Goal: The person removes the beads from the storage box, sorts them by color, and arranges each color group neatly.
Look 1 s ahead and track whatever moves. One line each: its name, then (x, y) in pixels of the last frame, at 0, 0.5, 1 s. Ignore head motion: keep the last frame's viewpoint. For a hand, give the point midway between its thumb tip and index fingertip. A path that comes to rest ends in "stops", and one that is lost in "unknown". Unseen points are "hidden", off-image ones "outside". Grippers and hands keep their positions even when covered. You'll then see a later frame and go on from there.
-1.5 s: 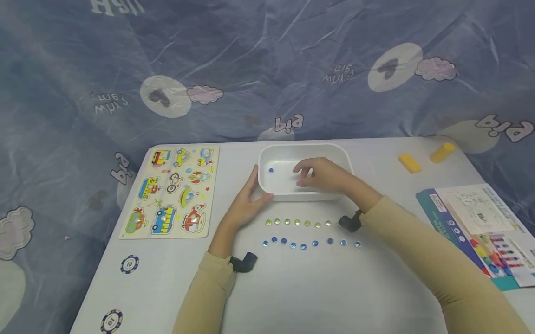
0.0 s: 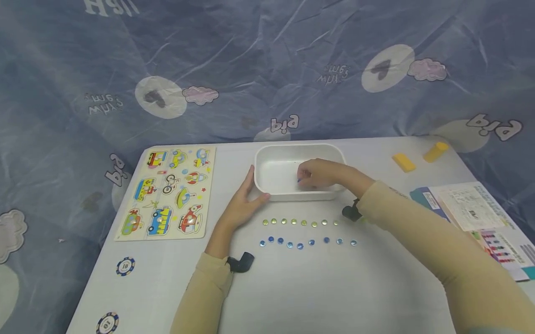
blue glass bead: (299, 180) (314, 178) (367, 223)
right hand: (305, 183) (321, 184) (370, 226)

